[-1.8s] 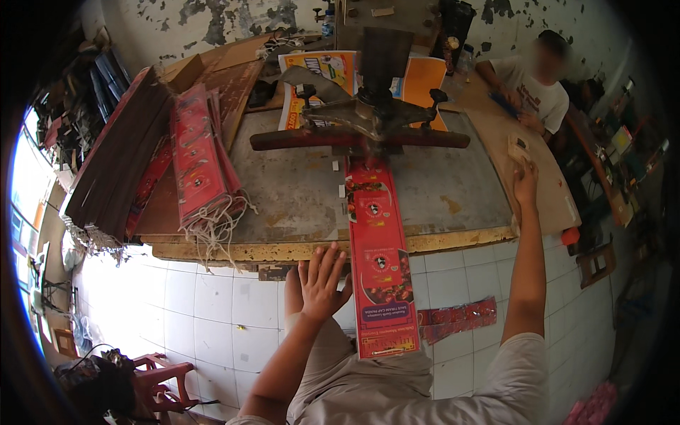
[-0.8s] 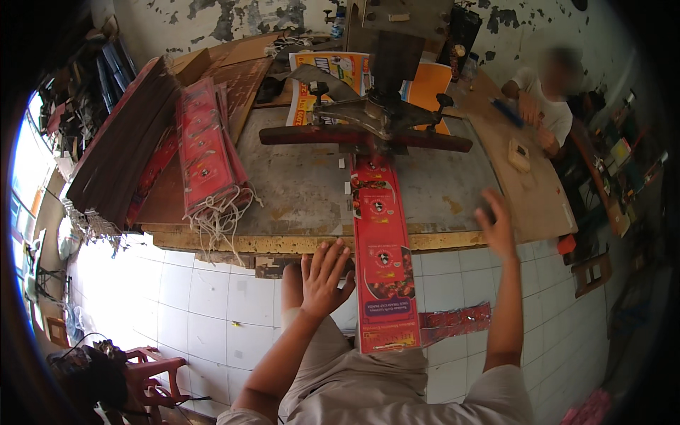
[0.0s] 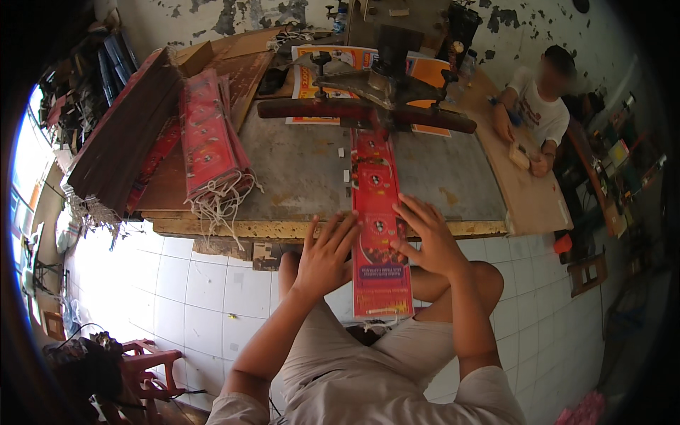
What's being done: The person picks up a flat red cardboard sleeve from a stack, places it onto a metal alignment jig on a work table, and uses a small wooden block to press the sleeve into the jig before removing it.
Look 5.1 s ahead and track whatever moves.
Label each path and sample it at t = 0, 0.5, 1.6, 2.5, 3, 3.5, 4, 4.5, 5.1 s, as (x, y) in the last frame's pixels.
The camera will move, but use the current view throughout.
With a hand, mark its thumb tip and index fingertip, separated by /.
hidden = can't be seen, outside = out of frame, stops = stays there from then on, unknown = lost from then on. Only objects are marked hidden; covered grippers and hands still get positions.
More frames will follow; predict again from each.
red printed sleeve: (378, 212) (377, 202) (376, 201) (377, 200) (378, 201) (377, 201) (378, 201) (374, 200) (369, 201)
left hand: (360, 260)/(357, 224) (365, 243)/(359, 198) (360, 239)/(359, 199) (361, 241)/(359, 199) (362, 242)/(359, 199) (364, 242)/(359, 199) (365, 243)/(357, 200) (359, 243)/(359, 203) (350, 237)/(359, 209)
right hand: (392, 245)/(397, 207) (387, 217)/(395, 183) (385, 210)/(394, 177) stops

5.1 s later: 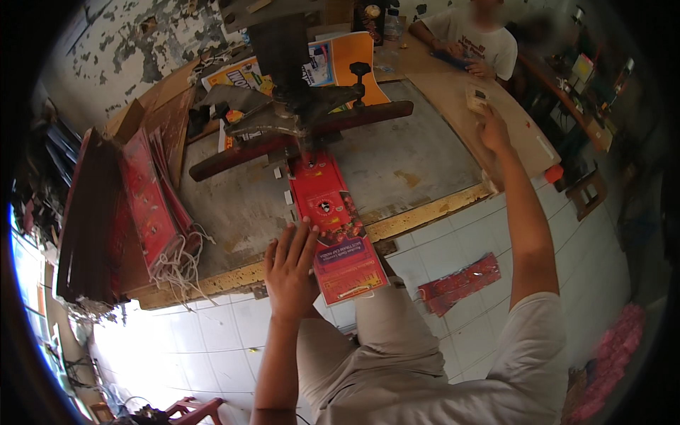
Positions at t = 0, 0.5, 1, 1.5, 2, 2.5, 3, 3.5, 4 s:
small wooden block: (478, 100) (476, 112) (345, 232) (311, 180) (314, 182) (316, 179) stops
right hand: (481, 122)/(484, 103) (478, 124)/(474, 109) (389, 261)/(367, 239) (331, 199)/(314, 182) (330, 200)/(317, 182) (349, 171)/(349, 157) (337, 159)/(333, 152) stops

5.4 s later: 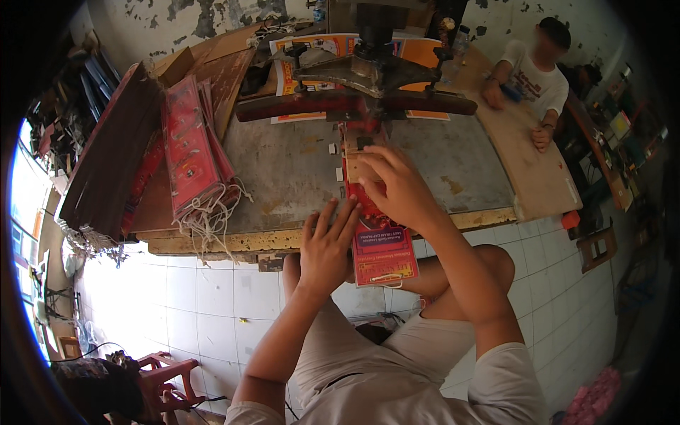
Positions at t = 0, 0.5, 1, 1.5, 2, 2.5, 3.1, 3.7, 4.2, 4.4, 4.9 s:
red printed sleeve: (372, 210) (376, 200) (375, 200) (375, 196) (375, 196) (375, 196) (375, 196) (375, 196) (373, 195) (377, 191) (376, 188)
small wooden block: (364, 164) (366, 162) (365, 163) (366, 161) (366, 162) (425, 189) (519, 137) stops
left hand: (353, 239)/(356, 205) (359, 244)/(362, 206) (360, 250)/(362, 206) (331, 175)/(342, 147) (331, 178)/(342, 150) (317, 251)/(306, 220) (317, 257)/(302, 238) (322, 258)/(309, 237) (313, 181)/(311, 169) (324, 142)/(319, 130) (338, 103)/(335, 92)
right hand: (365, 178)/(364, 157) (373, 181)/(368, 162) (373, 182)/(373, 162) (375, 179)/(376, 162) (375, 180)/(377, 164) (438, 222)/(442, 199) (516, 156)/(523, 141) (521, 158)/(529, 144) (383, 288)/(386, 240) (383, 289)/(388, 241) (385, 297)/(385, 248)

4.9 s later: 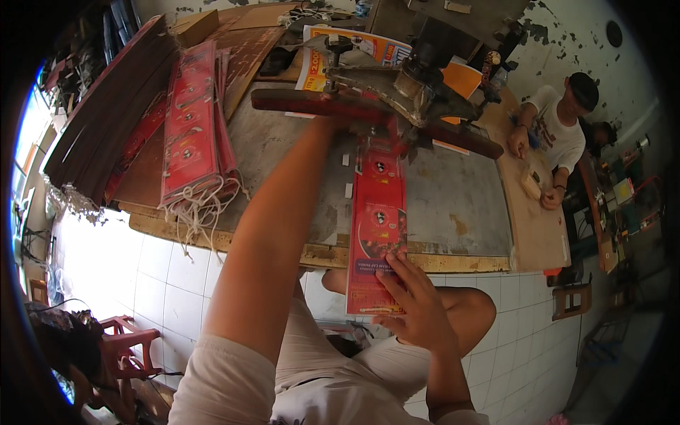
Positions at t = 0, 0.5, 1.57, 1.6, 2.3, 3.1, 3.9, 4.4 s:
red printed sleeve: (379, 207) (382, 171) (380, 176) (381, 178) (381, 187) (381, 186) (385, 182) (382, 180)
left hand: (358, 107)/(358, 94) (359, 99)/(358, 85) (352, 230)/(351, 193) (356, 241)/(357, 204) (357, 245)/(358, 215) (357, 244)/(359, 216) (370, 268)/(382, 232) (391, 284)/(396, 241)
right hand: (368, 323)/(379, 274) (373, 285)/(384, 237) (374, 243)/(384, 201) (374, 243)/(383, 202) (369, 248)/(385, 204) (374, 246)/(386, 203) (504, 195)/(514, 183) (529, 190)/(534, 180)

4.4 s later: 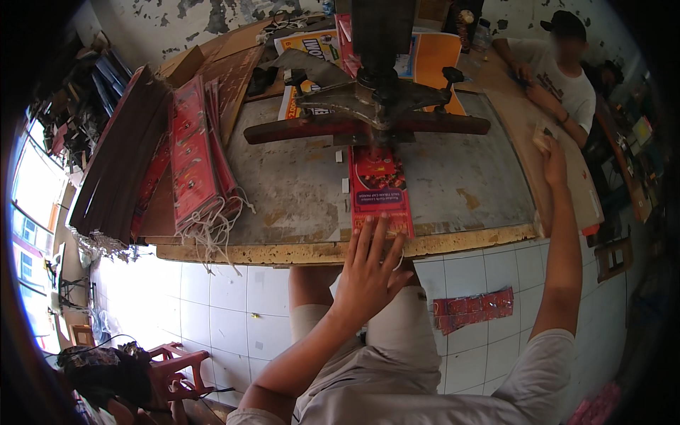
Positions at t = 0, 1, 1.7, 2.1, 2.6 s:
red printed sleeve: (377, 170) (373, 154) (375, 161) stops
small wooden block: (544, 140) (372, 172) stops
left hand: (408, 273)/(403, 229) (410, 268)/(402, 226) (410, 274)/(402, 232) (410, 274)/(402, 232) (339, 189)/(344, 162)
right hand: (543, 148)/(545, 136) (384, 194)/(376, 172) (387, 195)/(384, 174) stops

